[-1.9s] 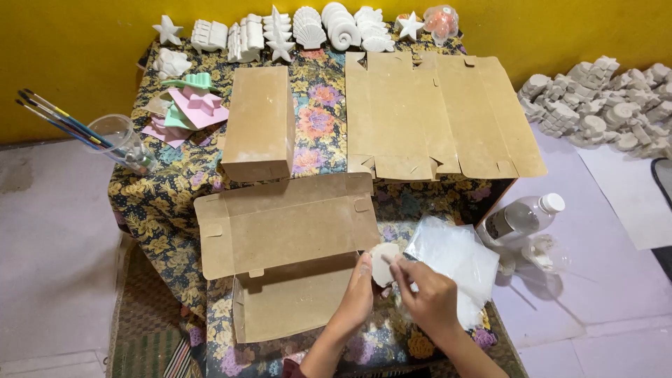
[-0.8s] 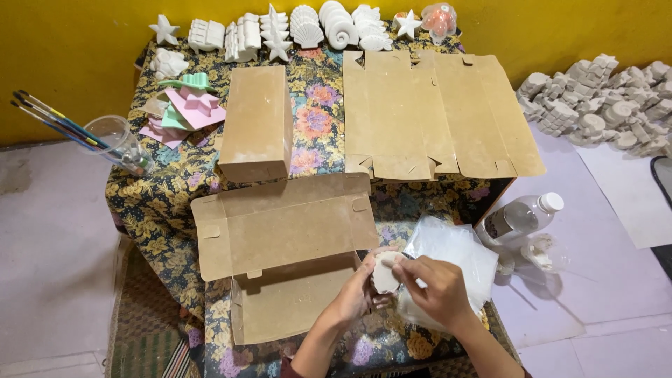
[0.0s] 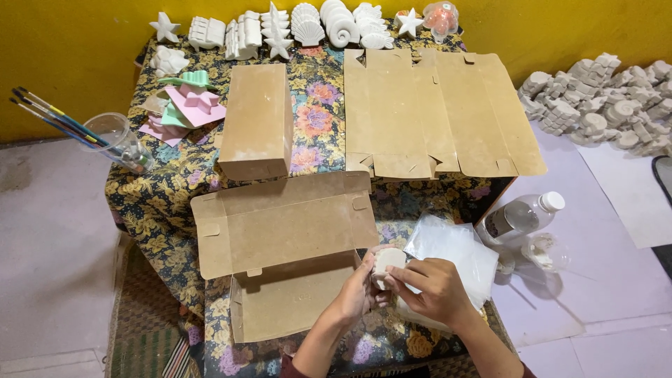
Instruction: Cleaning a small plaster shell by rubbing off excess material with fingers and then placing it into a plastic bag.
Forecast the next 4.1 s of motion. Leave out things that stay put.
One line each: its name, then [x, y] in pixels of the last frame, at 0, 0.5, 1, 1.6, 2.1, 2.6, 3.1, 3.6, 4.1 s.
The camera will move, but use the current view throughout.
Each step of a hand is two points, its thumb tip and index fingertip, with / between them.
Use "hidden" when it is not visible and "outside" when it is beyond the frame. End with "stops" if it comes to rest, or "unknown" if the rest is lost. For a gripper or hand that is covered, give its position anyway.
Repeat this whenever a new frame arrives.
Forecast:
small thin gray scraping tool: [383, 273] [386, 268] [385, 268] [389, 270] [389, 267] [399, 249] [394, 265] [396, 265] [393, 274]
left hand: [371, 255]/[394, 251] [367, 252]/[397, 251] [369, 251]/[396, 248] [372, 251]/[398, 248] [373, 253]/[397, 249] [372, 252]/[394, 246] [367, 249]/[390, 240] stops
right hand: [388, 280]/[388, 272] [391, 275]/[392, 266] [391, 276]/[390, 270] [395, 277]/[392, 271] [392, 278]/[392, 268] [403, 259]/[406, 251] [401, 274]/[402, 270] [403, 274]/[402, 265] [396, 283]/[391, 273]

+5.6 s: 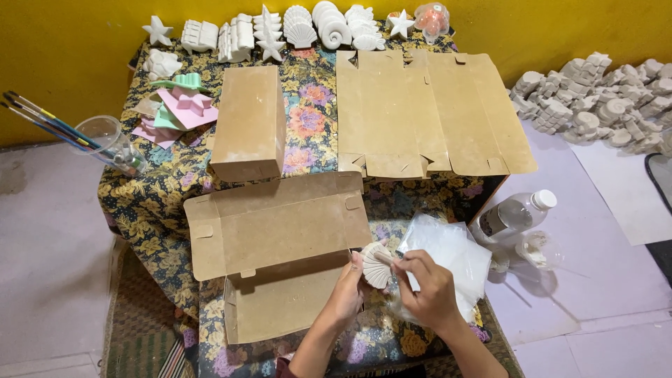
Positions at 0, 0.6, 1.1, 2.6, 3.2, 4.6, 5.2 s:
small thin gray scraping tool: [385, 259] [385, 259] [406, 240] [393, 261] [408, 262] [394, 257] [393, 261]
left hand: [356, 253]/[382, 250] [354, 253]/[379, 241] [368, 258]/[392, 257] [379, 259]/[386, 268] [382, 249]/[386, 251] [376, 267]/[382, 262] [382, 271]/[384, 267]
right hand: [396, 270]/[400, 266] [399, 272]/[396, 259] [392, 252]/[405, 238] [399, 268]/[396, 259] [391, 265]/[385, 246] [398, 266]/[398, 262] [398, 270]/[398, 267]

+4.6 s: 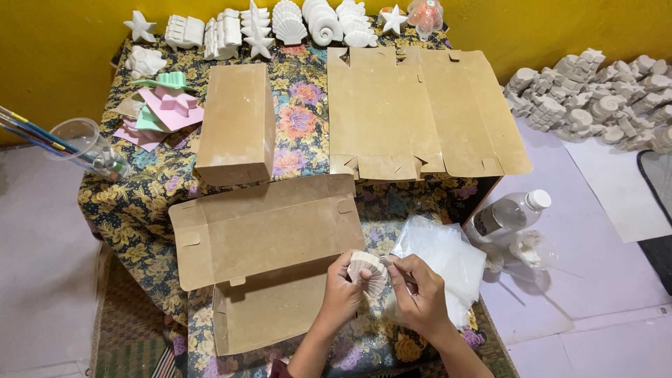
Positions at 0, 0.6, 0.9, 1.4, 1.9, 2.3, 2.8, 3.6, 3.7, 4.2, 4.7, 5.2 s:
white plaster scallop shell: [369, 273] [372, 276] [372, 278] [374, 278] [378, 278] [376, 263] [376, 266] [375, 264] [375, 264] [376, 260] [371, 265] [377, 268]
small thin gray scraping tool: [386, 261] [386, 267] [385, 267] [386, 266] [408, 276] [415, 269] [386, 261] [385, 259] [386, 261] [391, 251] [403, 257] [392, 258]
left hand: [368, 273]/[375, 266] [374, 278]/[377, 272] [378, 281]/[378, 273] [384, 281]/[382, 272] [390, 288]/[374, 285] [376, 276]/[374, 257] [378, 281]/[371, 266] [376, 277]/[370, 264] [375, 277]/[370, 265] [377, 276]/[372, 258] [360, 255]/[378, 253] [366, 257]/[382, 256]
right hand: [391, 271]/[391, 267] [391, 275]/[391, 272] [390, 275]/[389, 268] [392, 273]/[389, 265] [383, 280]/[385, 245] [395, 272]/[407, 241] [394, 275]/[389, 260] [394, 272]/[391, 255] [393, 274]/[391, 258] [399, 264]/[398, 248] [405, 265]/[406, 263] [399, 265]/[398, 259]

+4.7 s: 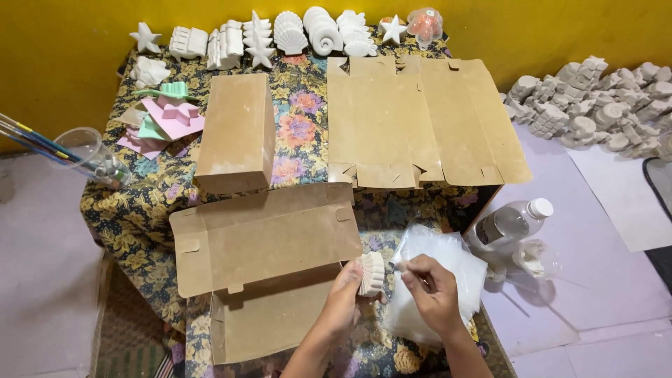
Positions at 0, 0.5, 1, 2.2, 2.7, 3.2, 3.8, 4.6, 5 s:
white plaster scallop shell: [371, 274] [376, 278] [378, 280] [378, 285] [374, 286] stops
small thin gray scraping tool: [402, 267] [391, 268] [393, 270] [396, 284] [391, 284] [385, 284] [383, 282] [386, 281] [385, 286]
left hand: [359, 264]/[378, 263] [365, 266]/[382, 265] [377, 276]/[381, 267] [381, 284]/[380, 272] [377, 281]/[376, 272] [362, 269]/[371, 265] stops
right hand: [405, 275]/[406, 273] [399, 275]/[398, 269] [401, 277]/[397, 269] [407, 291]/[403, 283] [393, 288]/[394, 282] [391, 289]/[389, 285] [388, 288]/[389, 284] [391, 285]/[389, 284] [390, 293]/[391, 291]

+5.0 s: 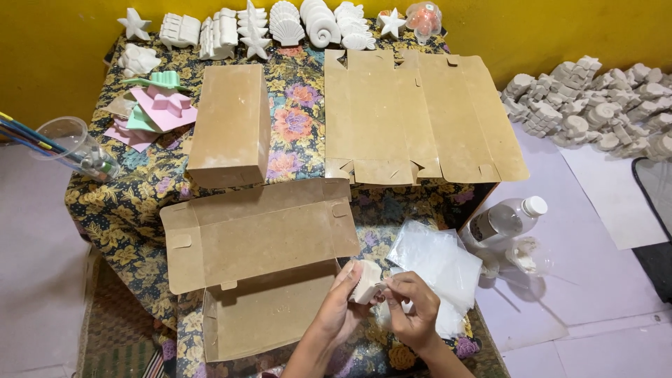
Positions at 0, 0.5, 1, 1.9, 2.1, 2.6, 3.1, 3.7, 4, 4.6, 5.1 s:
small thin gray scraping tool: [381, 283] [401, 271] [391, 271] [394, 258] [387, 267] [386, 264] [384, 271] [385, 273] [381, 275] [385, 267] [380, 273]
left hand: [360, 265]/[372, 262] [370, 281]/[373, 261] [360, 278]/[363, 255] [371, 284]/[370, 258] [366, 280]/[367, 256] [367, 283]/[368, 257] [360, 278]/[363, 256] stops
right hand: [385, 290]/[387, 288] [386, 278]/[386, 254] [399, 293]/[400, 277] [399, 275]/[401, 260] [393, 287]/[390, 269] [390, 281]/[389, 265] [390, 291]/[389, 274] [390, 288]/[389, 275] [390, 292]/[385, 276] [392, 283]/[392, 269] [390, 291]/[388, 276]

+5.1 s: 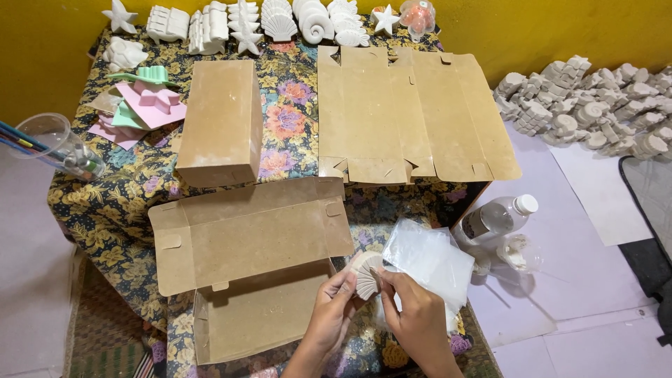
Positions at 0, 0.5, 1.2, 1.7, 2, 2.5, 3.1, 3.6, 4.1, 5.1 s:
small thin gray scraping tool: [374, 273] [374, 276] [364, 273] [372, 279] [365, 275] [373, 282] [363, 275] [372, 281] [369, 284] [374, 291]
left hand: [355, 276]/[365, 261] [347, 272]/[359, 261] [351, 272]/[370, 266] [349, 275]/[362, 259] [355, 278]/[369, 268] [346, 273]/[362, 264] [355, 273]/[374, 267] [362, 287]/[376, 271] [362, 279]/[377, 283] [357, 278]/[376, 281]
right hand: [384, 290]/[382, 276] [384, 291]/[382, 278] [374, 287]/[369, 272] [384, 295]/[376, 275] [377, 289]/[370, 275] [384, 295]/[377, 279] [373, 290]/[368, 277] [383, 296]/[377, 279] [379, 298]/[373, 281] [388, 303]/[380, 289]

